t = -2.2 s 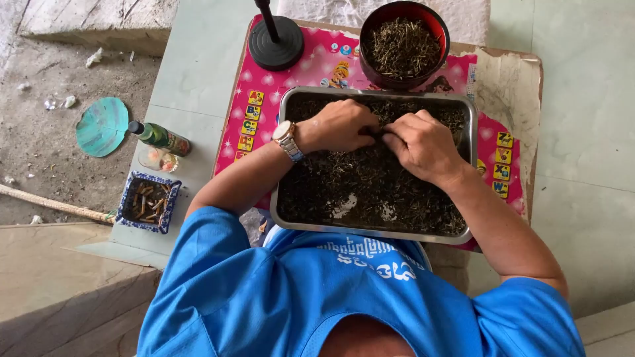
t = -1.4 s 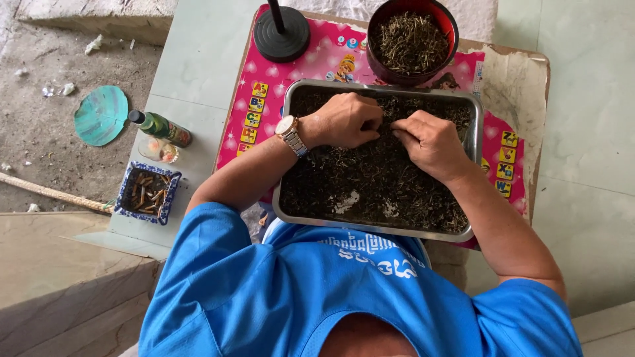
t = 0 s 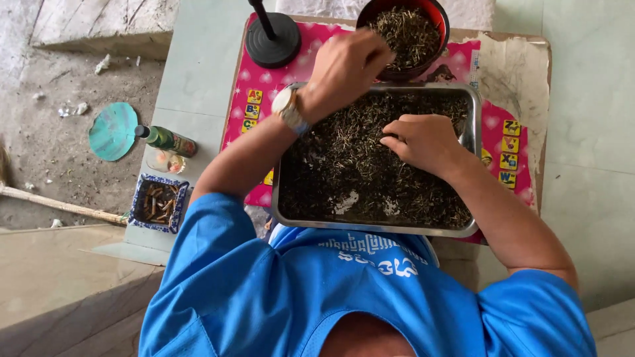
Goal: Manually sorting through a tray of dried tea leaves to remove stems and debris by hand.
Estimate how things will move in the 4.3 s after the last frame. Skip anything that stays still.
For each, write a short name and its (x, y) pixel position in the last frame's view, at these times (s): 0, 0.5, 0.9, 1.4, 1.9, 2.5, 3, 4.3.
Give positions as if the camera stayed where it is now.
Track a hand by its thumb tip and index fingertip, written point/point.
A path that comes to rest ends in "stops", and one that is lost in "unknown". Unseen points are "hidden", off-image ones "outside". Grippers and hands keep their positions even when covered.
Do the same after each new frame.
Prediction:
left hand: (388, 51)/(380, 61) (379, 74)/(366, 73) (375, 135)/(372, 125) (373, 139)/(370, 134) (372, 129)/(367, 128) (369, 138)/(367, 130) (369, 137)/(365, 133) (382, 112)/(384, 103)
right hand: (384, 141)/(386, 133) (390, 130)/(390, 130) (397, 129)/(393, 129) (403, 111)/(404, 118) (374, 211)/(362, 214) (385, 151)/(378, 120) (385, 139)/(386, 135) (382, 134)/(386, 131)

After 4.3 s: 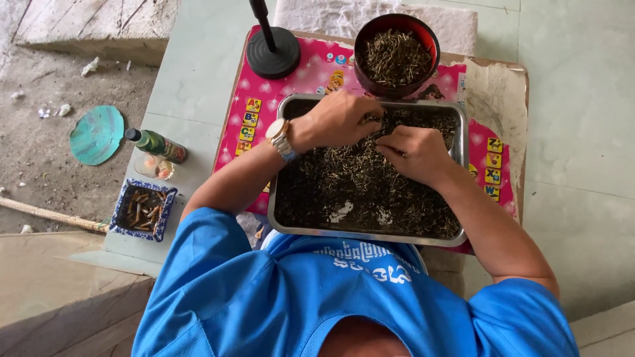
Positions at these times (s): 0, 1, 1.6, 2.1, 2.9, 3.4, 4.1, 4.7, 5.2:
left hand: (378, 126)/(379, 117) (365, 147)/(364, 139) (365, 142)/(360, 135) (368, 138)/(364, 134) (410, 77)/(407, 74) (360, 146)/(359, 137) (365, 140)/(363, 136) (390, 84)/(383, 99) (364, 130)/(362, 124)
right hand: (377, 146)/(381, 144) (378, 152)/(380, 145) (379, 145)/(381, 144) (379, 144)/(379, 142) (381, 145)/(382, 142) (408, 66)/(410, 71) (375, 147)/(378, 144) (370, 157)/(374, 143) (379, 137)/(386, 137)

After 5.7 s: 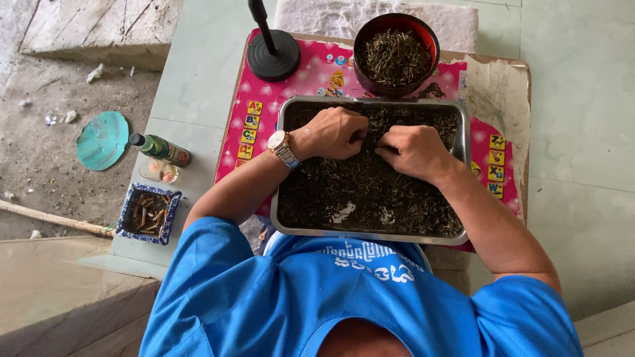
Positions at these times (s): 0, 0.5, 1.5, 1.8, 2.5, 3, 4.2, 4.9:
left hand: (359, 145)/(360, 137) (362, 141)/(358, 136) (382, 76)/(378, 94) (360, 152)/(361, 142) (367, 144)/(362, 139) (398, 56)/(389, 68) (360, 145)/(356, 142) (385, 119)/(383, 115)
right hand: (376, 148)/(382, 146) (375, 151)/(381, 147) (374, 158)/(377, 146) (376, 154)/(379, 149) (376, 153)/(381, 148) (377, 147)/(381, 147) (378, 166)/(381, 151) (377, 156)/(381, 154)

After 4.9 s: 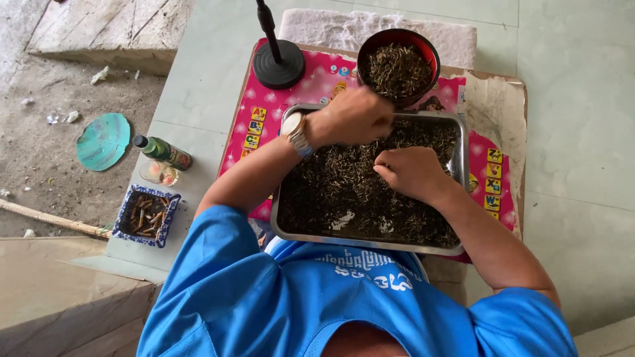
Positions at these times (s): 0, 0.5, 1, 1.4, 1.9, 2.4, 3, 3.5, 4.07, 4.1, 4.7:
left hand: (386, 132)/(384, 128) (358, 161)/(358, 158) (366, 149)/(361, 141) (411, 84)/(405, 88) (364, 146)/(364, 142) (363, 154)/(362, 149) (363, 158)/(362, 148) (365, 144)/(363, 140) (399, 77)/(391, 83) (400, 74)/(393, 76) (348, 131)/(349, 128)
right hand: (377, 167)/(381, 166) (391, 138)/(392, 143) (381, 161)/(389, 155) (376, 172)/(379, 170) (394, 131)/(397, 135) (377, 168)/(382, 158) (371, 165)/(380, 155) (374, 155)/(380, 154) (376, 157)/(378, 156) (375, 157)/(378, 156) (409, 74)/(405, 70)

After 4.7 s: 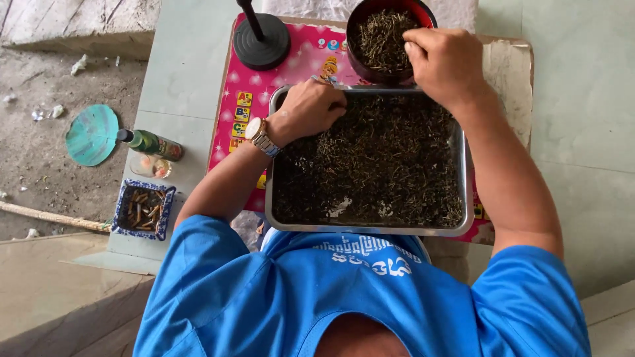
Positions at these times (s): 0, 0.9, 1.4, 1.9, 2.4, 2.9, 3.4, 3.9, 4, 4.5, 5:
left hand: (342, 109)/(343, 106) (335, 176)/(359, 126) (332, 188)/(357, 136) (345, 150)/(368, 121) (350, 146)/(358, 132) (359, 141)/(355, 138) (362, 134)/(357, 133) (358, 129)/(362, 129) (356, 129)/(359, 128) (381, 95)/(374, 106) (359, 118)/(358, 109)
right hand: (407, 41)/(402, 36) (386, 179)/(381, 127) (378, 196)/(375, 134) (379, 153)/(377, 115) (380, 143)/(378, 126) (381, 134)/(380, 132) (382, 137)/(385, 137) (386, 45)/(390, 10) (372, 84)/(371, 58) (376, 147)/(376, 141) (378, 135)/(382, 132)

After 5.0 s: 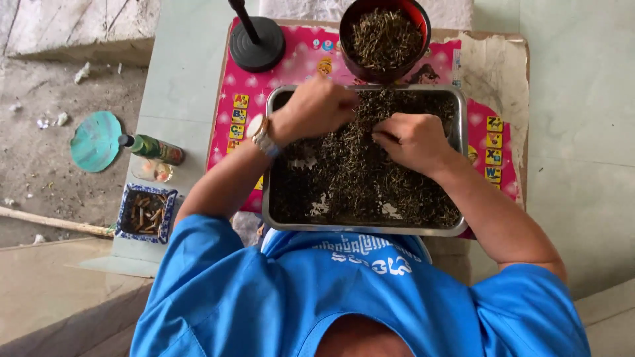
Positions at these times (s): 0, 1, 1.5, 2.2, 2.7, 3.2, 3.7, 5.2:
left hand: (353, 118)/(351, 109) (354, 90)/(354, 95) (340, 116)/(347, 123) (329, 129)/(322, 134) (355, 36)/(344, 48) (339, 122)/(339, 118) (359, 169)/(360, 139) (351, 134)/(343, 133)
right hand: (372, 134)/(376, 131) (374, 148)/(376, 143) (381, 129)/(382, 125) (396, 166)/(414, 153) (389, 154)/(406, 166) (385, 64)/(388, 41) (375, 169)/(365, 129) (361, 175)/(363, 162)

